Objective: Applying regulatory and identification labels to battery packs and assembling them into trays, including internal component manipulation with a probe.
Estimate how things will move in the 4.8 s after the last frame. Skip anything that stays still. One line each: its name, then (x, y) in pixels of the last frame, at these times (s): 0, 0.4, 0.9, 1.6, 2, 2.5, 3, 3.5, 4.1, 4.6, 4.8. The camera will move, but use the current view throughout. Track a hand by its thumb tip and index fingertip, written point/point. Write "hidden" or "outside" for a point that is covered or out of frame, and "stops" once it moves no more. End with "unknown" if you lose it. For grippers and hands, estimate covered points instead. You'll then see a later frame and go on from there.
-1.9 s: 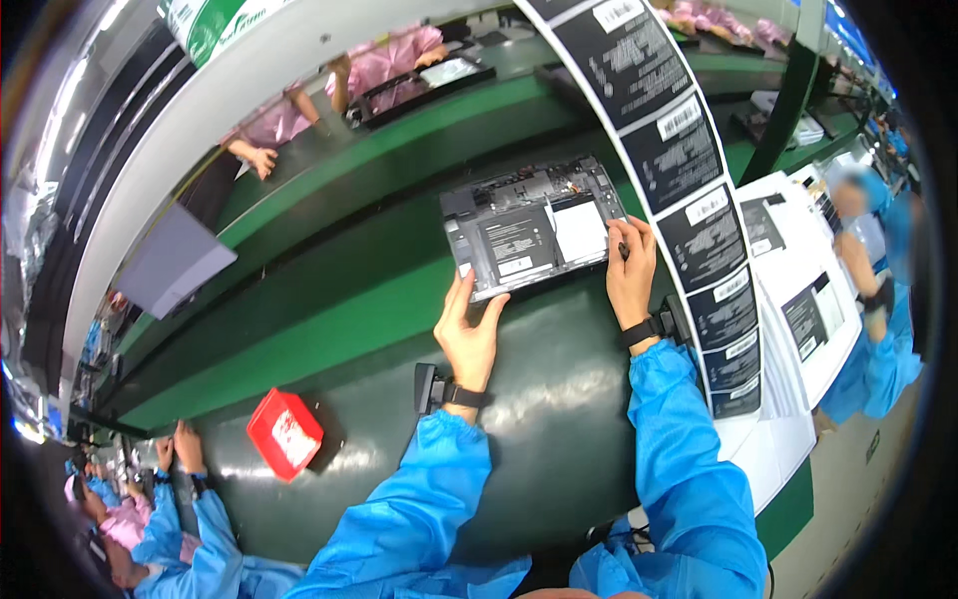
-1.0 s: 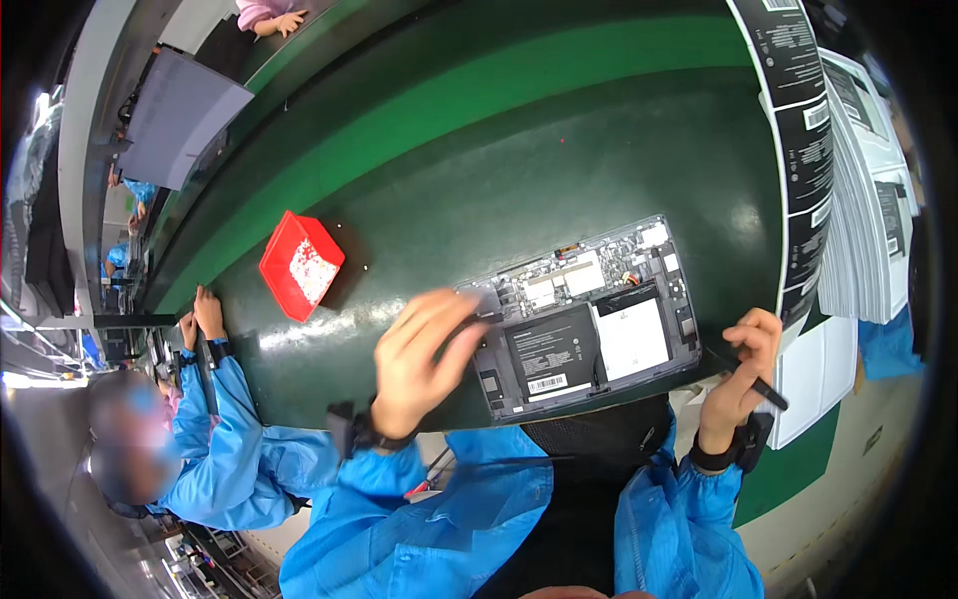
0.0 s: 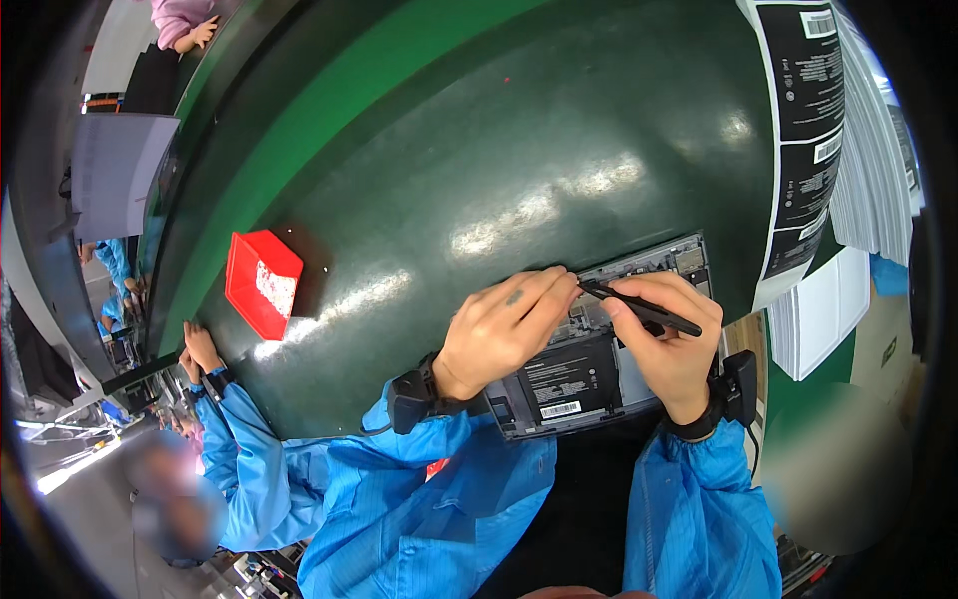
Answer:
open laptop chassis with battery: (591, 341) (590, 340) (588, 339) (582, 340) (582, 340) (582, 339) (582, 338) (577, 336) (571, 343) (565, 341) (558, 348)
black tweezer-like probe: (644, 307) (640, 315) (642, 309) (670, 310) (661, 303) (663, 301) (656, 297) (657, 293) (647, 304) (639, 304) (649, 302)
left hand: (564, 294)/(567, 278) (562, 296)/(567, 280) (564, 296)/(566, 280) (383, 287)/(380, 270) (322, 301)/(303, 286) (566, 296)/(567, 279) (567, 295)/(565, 283) (570, 288)/(567, 273) (546, 325)/(576, 284) stops
right hand: (612, 306)/(620, 284) (606, 312)/(614, 289) (610, 307)/(616, 284) (634, 311)/(643, 288) (632, 302)/(640, 278) (628, 302)/(634, 280) (624, 293)/(631, 278) (625, 288)/(630, 273) (618, 303)/(623, 281) stops

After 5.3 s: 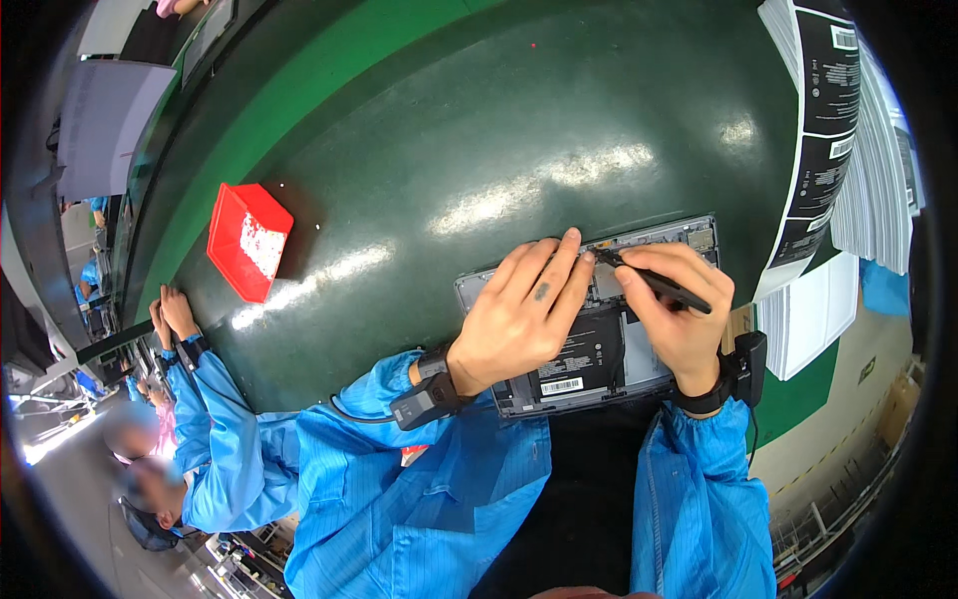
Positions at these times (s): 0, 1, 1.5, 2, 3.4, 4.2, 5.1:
open laptop chassis with battery: (590, 319) (903, 256) hidden hidden hidden hidden hidden
black tweezer-like probe: (654, 280) (719, 163) (658, 89) (592, 31) (578, 36) (579, 27) (579, 28)
left hand: (557, 292)/(582, 257) (431, 250)/(400, 197) (363, 29)/(315, 17) (529, 44)/(536, 44) (536, 57)/(531, 50) (541, 51)/(536, 45) (532, 41)/(540, 51)
right hand: (629, 270)/(634, 254) (676, 152)/(669, 143) (643, 17)/(642, 20) (566, 21)/(568, 19) (558, 33)/(561, 22) stops

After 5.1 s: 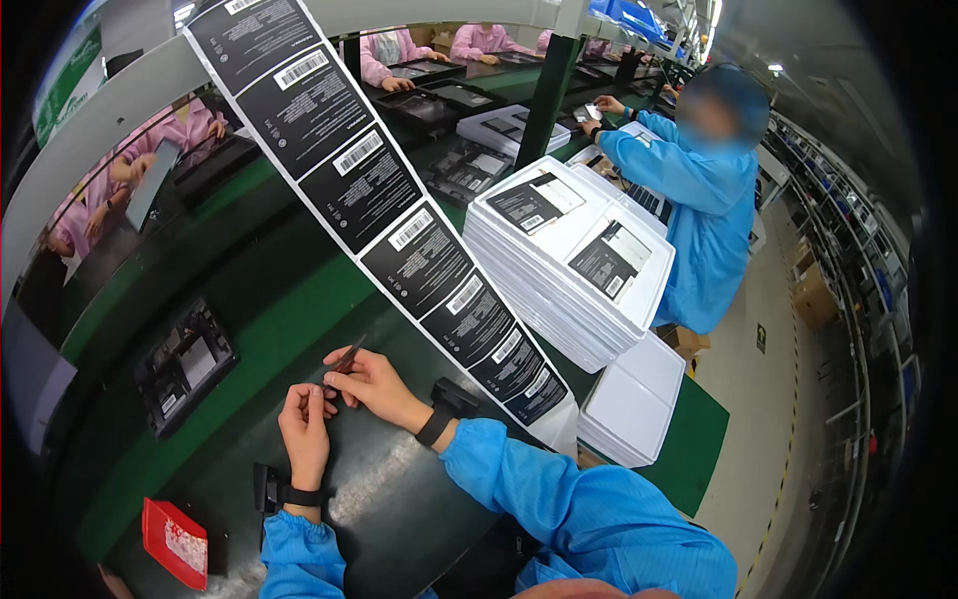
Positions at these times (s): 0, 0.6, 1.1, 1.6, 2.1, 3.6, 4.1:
left hand: (315, 388)/(323, 392) (318, 389)/(329, 392) (309, 388)/(317, 383) (321, 391)/(321, 379) (310, 389)/(327, 397) (335, 392)/(330, 390) (331, 391)/(328, 391)
right hand: (330, 378)/(326, 364) (334, 371)/(328, 359) (339, 364)/(330, 354) (337, 370)/(331, 358) (338, 371)/(331, 359) (336, 370)/(330, 367) (342, 361)/(334, 359)

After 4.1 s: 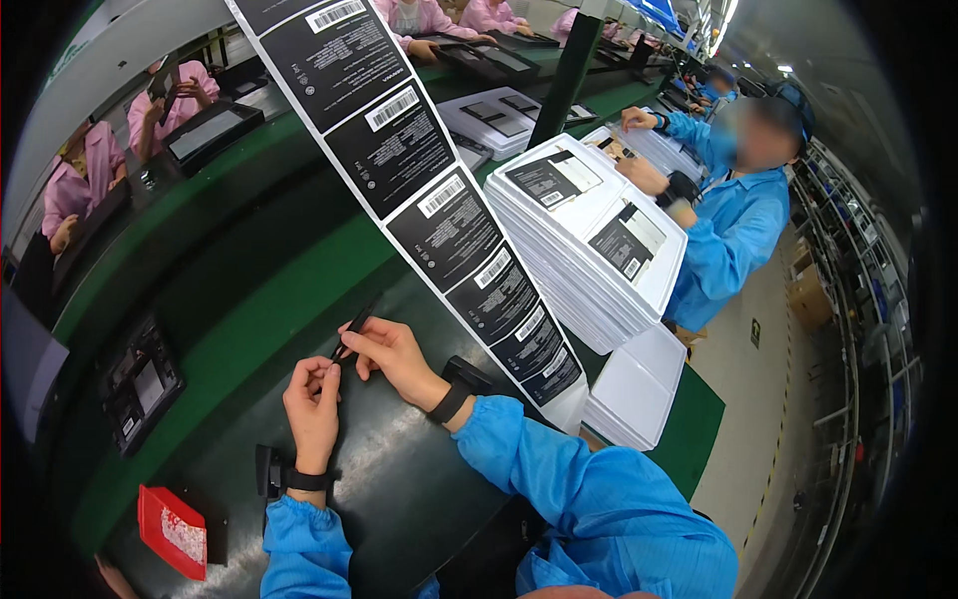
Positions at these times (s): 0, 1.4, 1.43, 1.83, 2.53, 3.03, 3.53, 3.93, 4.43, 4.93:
open laptop chassis with battery: (477, 148) (477, 148) (477, 148) (477, 148) (477, 148) (371, 498) (426, 538) (437, 541) stops
black tweezer-like probe: (352, 332) (364, 327) (364, 326) (419, 291) (496, 244) (405, 376) (532, 455) (470, 494) (455, 505) (453, 513)
left hand: (336, 367)/(332, 367) (336, 368)/(334, 363) (338, 368)/(335, 363) (372, 312)/(355, 300) (353, 250)/(335, 235) (351, 548)/(304, 519) (400, 507)/(386, 498) (407, 513)/(402, 507) stops
right hand: (349, 336)/(340, 333) (352, 334)/(344, 331) (352, 334)/(345, 331) (440, 250)/(439, 248) (455, 245)/(456, 242) (410, 380)/(397, 385) (502, 471)/(504, 455) (448, 505)/(443, 488) (431, 516)/(427, 498) (431, 520)/(426, 507)

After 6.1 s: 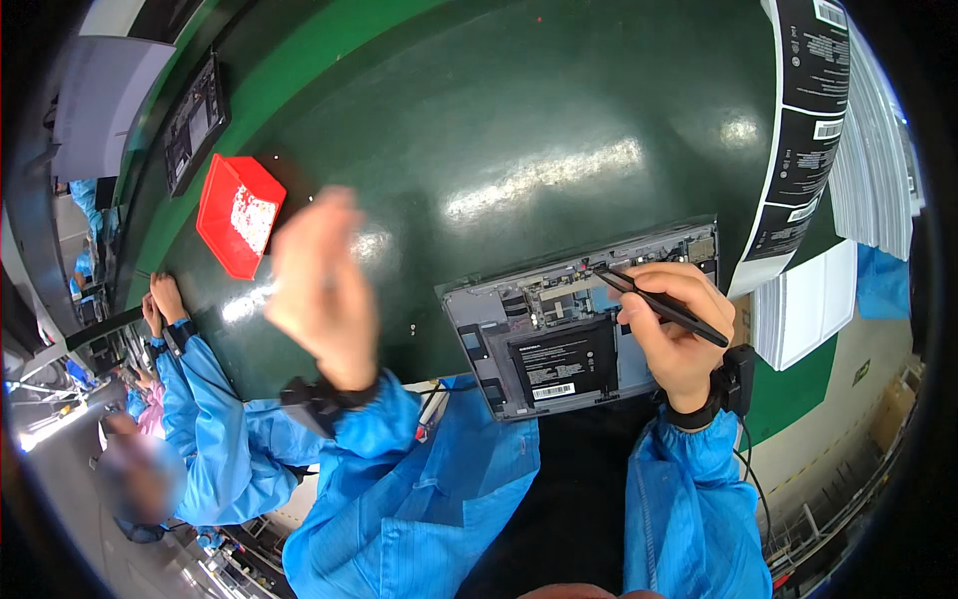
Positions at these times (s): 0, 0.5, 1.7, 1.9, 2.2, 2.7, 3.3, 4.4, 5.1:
open laptop chassis with battery: (581, 322) (581, 322) (588, 317) (584, 317) (581, 319) (584, 319) (585, 319) (582, 320) (547, 316)
black tweezer-like probe: (662, 305) (662, 297) (661, 282) (658, 281) (660, 279) (663, 278) (643, 296) (654, 283) (661, 270)
left hand: (347, 230)/(341, 209) (354, 219)/(337, 198) (569, 269)/(570, 253) (572, 264)/(570, 251) (569, 268)/(575, 248) (548, 297)/(583, 257) (549, 300)/(573, 264) (539, 300)/(560, 263) (446, 331)/(439, 265)
right hand: (623, 298)/(640, 279) (622, 286)/(635, 267) (622, 272)/(628, 257) (621, 272)/(627, 255) (622, 271)/(626, 255) (626, 273)/(630, 255) (608, 286)/(612, 268) (615, 275)/(620, 259) (616, 266)/(616, 243)

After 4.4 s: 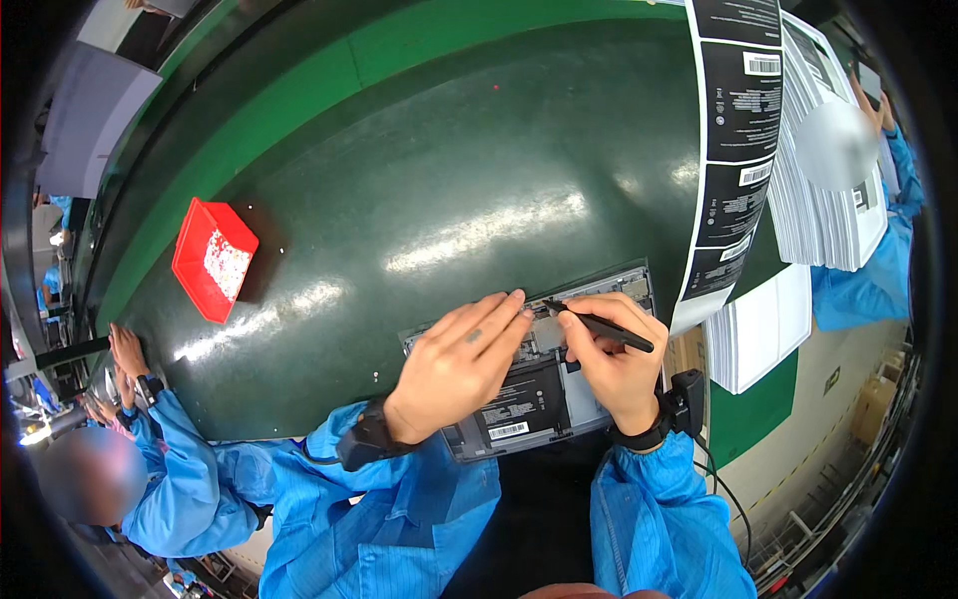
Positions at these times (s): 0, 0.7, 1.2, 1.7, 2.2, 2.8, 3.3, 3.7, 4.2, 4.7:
open laptop chassis with battery: (536, 362) (504, 360) (403, 119) (338, 30) stops
black tweezer-like probe: (602, 325) (606, 313) (703, 183) (689, 186) (658, 98) outside outside outside (729, 0) (718, 11)
left hand: (496, 346)/(514, 312) (411, 377)/(402, 315) (290, 162)/(304, 132) (359, 113)/(343, 81) (577, 20)/outside outside outside outside outside outside
right hand: (565, 320)/(570, 305) (564, 312)/(564, 292) (680, 157)/(676, 156) (663, 167)/(660, 167) (634, 73)/(630, 46) outside outside outside outside (704, 3)/(724, 0)

